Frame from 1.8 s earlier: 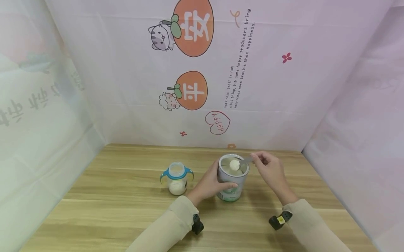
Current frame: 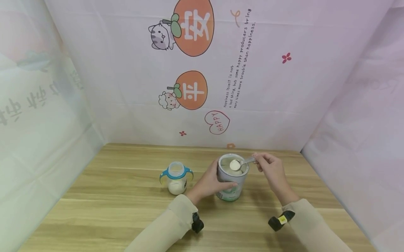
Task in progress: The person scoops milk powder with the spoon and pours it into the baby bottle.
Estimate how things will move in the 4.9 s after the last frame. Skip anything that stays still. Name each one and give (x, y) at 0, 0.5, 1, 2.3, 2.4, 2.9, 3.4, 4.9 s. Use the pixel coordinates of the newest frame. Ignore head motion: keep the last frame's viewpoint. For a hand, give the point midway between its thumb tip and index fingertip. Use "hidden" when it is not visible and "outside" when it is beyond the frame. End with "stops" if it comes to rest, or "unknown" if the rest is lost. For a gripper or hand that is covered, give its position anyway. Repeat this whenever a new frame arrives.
metal measuring spoon: (243, 162) (242, 161) (240, 158) (214, 151) (211, 152) (199, 154) (188, 156) (183, 163)
left hand: (236, 169) (234, 167) (228, 165) (203, 156) (200, 156) (185, 164) (182, 172) (182, 173)
right hand: (258, 155) (257, 155) (255, 152) (229, 144) (226, 145) (214, 147) (203, 148) (194, 157)

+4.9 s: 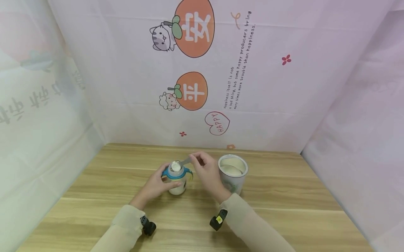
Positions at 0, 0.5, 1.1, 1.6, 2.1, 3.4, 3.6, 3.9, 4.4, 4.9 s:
metal measuring spoon: (182, 163) (181, 166) (180, 168) (179, 169) (179, 168) (180, 167) (181, 165) (182, 164) (185, 160) (192, 159)
right hand: (194, 158) (189, 163) (185, 170) (184, 172) (185, 172) (187, 168) (187, 165) (190, 162) (196, 157) (204, 154)

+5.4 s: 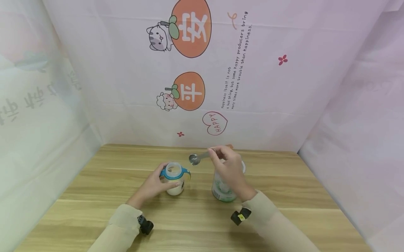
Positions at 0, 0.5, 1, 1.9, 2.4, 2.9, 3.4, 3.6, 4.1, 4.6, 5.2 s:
metal measuring spoon: (202, 157) (214, 156) (229, 156) (240, 158) (240, 162) (238, 164) (234, 166) (233, 167) (229, 166) (227, 167) (225, 165)
left hand: (180, 172) (182, 167) (186, 162) (213, 162) (224, 166) (230, 168) (233, 169) stops
right hand: (214, 153) (226, 151) (240, 152) (251, 154) (250, 158) (245, 160) (240, 160) (239, 160) (234, 159) (231, 159) (228, 162)

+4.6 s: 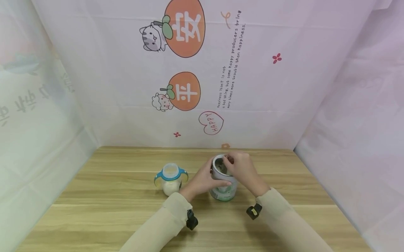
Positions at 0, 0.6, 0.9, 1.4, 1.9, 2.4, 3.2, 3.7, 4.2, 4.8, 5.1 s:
metal measuring spoon: (224, 166) (222, 164) (222, 165) (221, 165) (226, 165) (229, 165) (234, 161) (236, 163) stops
right hand: (228, 158) (225, 161) (224, 162) (223, 162) (229, 159) (238, 155) (246, 156) stops

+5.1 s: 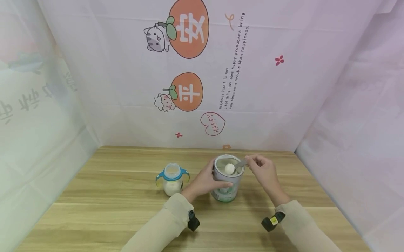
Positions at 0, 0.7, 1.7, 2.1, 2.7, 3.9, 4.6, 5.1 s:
metal measuring spoon: (238, 166) (239, 163) (229, 155) (217, 154) (202, 154) (181, 160) (180, 163) (179, 167)
left hand: (231, 169) (229, 168) (215, 163) (206, 161) (185, 161) (177, 173) stops
right hand: (250, 159) (251, 155) (243, 148) (231, 146) (215, 146) (194, 152) (192, 157) (188, 161)

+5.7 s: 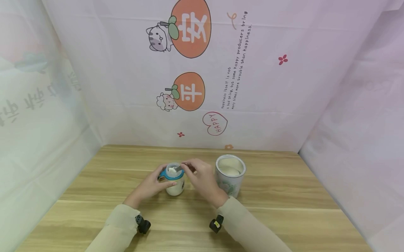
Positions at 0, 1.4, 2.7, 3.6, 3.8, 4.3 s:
metal measuring spoon: (178, 169) (178, 168) (184, 161) (197, 155) (203, 155) (214, 152)
left hand: (178, 173) (178, 172) (179, 172) (179, 164) (181, 163) (190, 159)
right hand: (185, 166) (184, 173) (195, 155) (209, 150) (215, 149) (227, 148)

